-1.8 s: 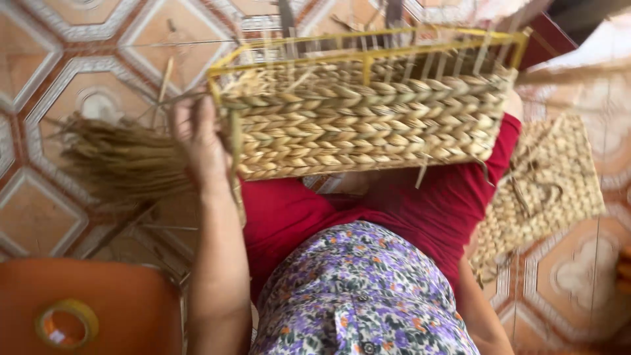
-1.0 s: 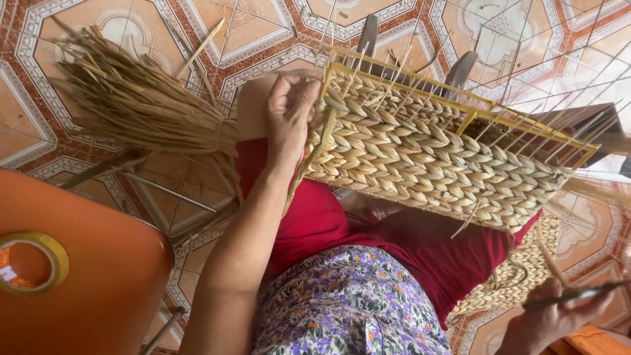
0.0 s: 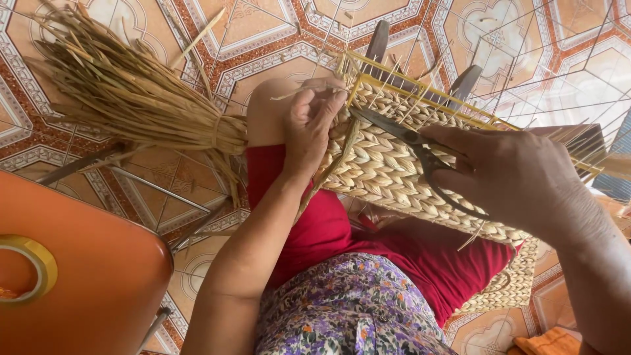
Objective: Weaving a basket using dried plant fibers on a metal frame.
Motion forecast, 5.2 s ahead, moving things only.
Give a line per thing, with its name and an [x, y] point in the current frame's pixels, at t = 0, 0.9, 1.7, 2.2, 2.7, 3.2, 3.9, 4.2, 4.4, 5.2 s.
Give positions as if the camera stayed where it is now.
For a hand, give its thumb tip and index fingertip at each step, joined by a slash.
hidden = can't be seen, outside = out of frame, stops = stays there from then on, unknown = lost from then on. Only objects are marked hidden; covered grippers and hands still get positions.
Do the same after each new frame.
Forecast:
woven basket on yellow metal frame: [439, 158] [450, 161] [467, 174] [466, 179] [470, 188] [587, 295] [585, 276] [569, 272] [559, 263] [565, 262]
long dried fiber strand: [330, 168] [330, 168] [334, 137] [378, 171] [437, 216] [518, 278] [601, 345] outside outside outside
left hand: [341, 96]/[341, 88] [335, 91]/[335, 84] [338, 149]/[319, 149] [335, 119]/[335, 112] [363, 172]/[383, 121] outside/[589, 227] [605, 241]/[580, 229] [585, 248]/[566, 235] [586, 289]/[575, 268] [596, 287]/[600, 278]
right hand: [436, 175]/[430, 132] [427, 179]/[417, 146] [493, 261]/[482, 262] [554, 259]/[539, 253] [567, 185]/[573, 174] outside outside outside unknown

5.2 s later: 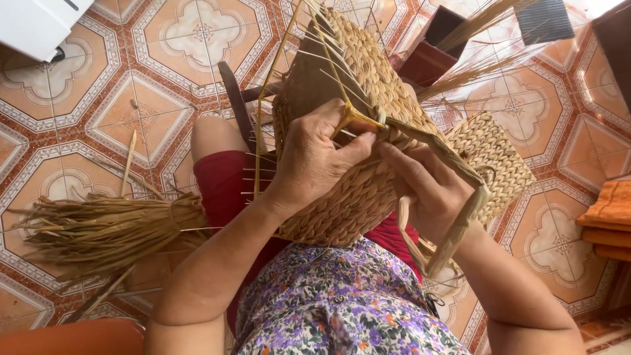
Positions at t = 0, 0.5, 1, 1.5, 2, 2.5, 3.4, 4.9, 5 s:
long dried fiber strand: [478, 192] [545, 131] [552, 128] [562, 123] [572, 138] [574, 168] [571, 158] [575, 150] [574, 149]
left hand: [370, 134]/[369, 126] [381, 156]/[371, 145] [372, 152]/[371, 136] [378, 154]/[378, 138] [382, 158]/[383, 142] [378, 159]/[382, 145] [371, 162]/[373, 150] [373, 159]/[381, 142] [366, 152]/[382, 143]
right hand: [402, 174]/[384, 145] [503, 178]/[485, 164] unknown

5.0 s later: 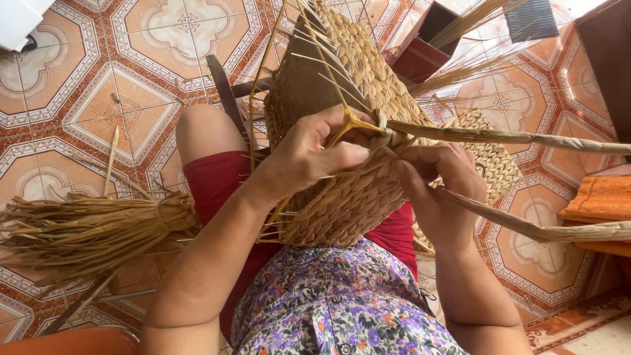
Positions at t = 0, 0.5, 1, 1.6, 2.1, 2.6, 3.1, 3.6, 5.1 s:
woven basket on yellow metal frame: [340, 128] [336, 134] [332, 129] [331, 129] [337, 128] [337, 130] [338, 129] [341, 132] [304, 157]
long dried fiber strand: [572, 144] [571, 133] [389, 160] [435, 154] [307, 94] [269, 123] hidden hidden [311, 147]
left hand: [364, 149]/[379, 139] [356, 138]/[365, 136] [189, 41]/[191, 48] [342, 150]/[348, 142] [285, 75]/[274, 83] [344, 152]/[340, 148] [327, 161]/[348, 156] [322, 161]/[323, 154] [302, 148]/[300, 141]
right hand: [399, 162]/[409, 161] [390, 166]/[401, 162] [439, 196]/[426, 161] [401, 160]/[407, 149] [409, 208]/[406, 197] [417, 197]/[411, 174] [376, 150]/[381, 143] [521, 150]/[517, 150] unknown

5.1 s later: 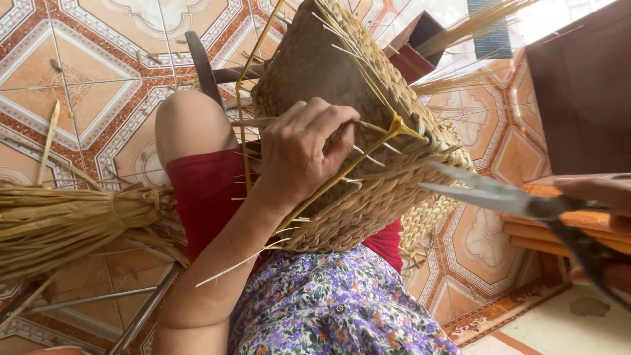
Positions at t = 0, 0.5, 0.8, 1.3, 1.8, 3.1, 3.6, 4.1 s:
woven basket on yellow metal frame: [350, 133] [337, 122] [342, 118] [358, 122] [379, 127] [328, 121] [309, 131] [292, 139]
black-handled scissors: hidden [498, 180] [483, 178] [469, 175] [479, 199] [478, 228] [408, 192] [400, 191]
long dried fiber strand: [360, 123] [267, 126] [275, 128] [287, 126] [293, 72] hidden hidden hidden
left hand: [348, 124]/[351, 115] [358, 111]/[356, 105] [369, 113]/[374, 109] [382, 125]/[388, 121] [288, 77]/[297, 75] [262, 201]/[264, 194] unknown

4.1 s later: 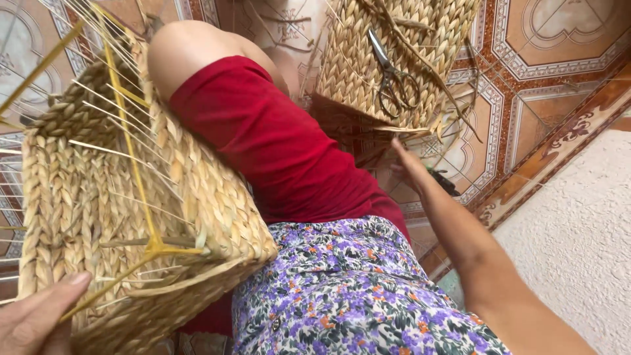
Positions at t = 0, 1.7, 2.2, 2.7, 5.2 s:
woven basket on yellow metal frame: [133, 202] hidden hidden [173, 177] [132, 240]
handful of loose dried fibers: hidden hidden [387, 120] [438, 16] [157, 333]
right hand: [392, 140]/[394, 149] [369, 137]/[367, 143] [381, 126]/[380, 127] [452, 22]/[450, 18] [450, 209]/[446, 196]

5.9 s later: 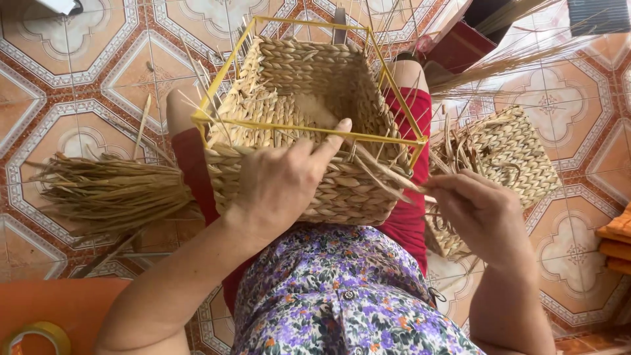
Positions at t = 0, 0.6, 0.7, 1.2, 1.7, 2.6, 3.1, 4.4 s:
dried fiber strand: [399, 179] [395, 170] [394, 169] [406, 173] [402, 164] [394, 191] [427, 187] [436, 166]
left hand: [317, 143]/[345, 121] [320, 162]/[305, 162] [312, 162]/[299, 161] [339, 234]/[331, 226] [379, 234]/[384, 225] [355, 170]/[372, 161] [383, 164]/[399, 162] [395, 163]/[392, 158]
right hand: [439, 191]/[428, 184] [418, 180]/[427, 179] [408, 178]/[421, 179] [420, 195]/[424, 191] [382, 194]/[391, 181] [371, 173]/[377, 158] [410, 193]/[434, 170] [394, 199]/[395, 192]

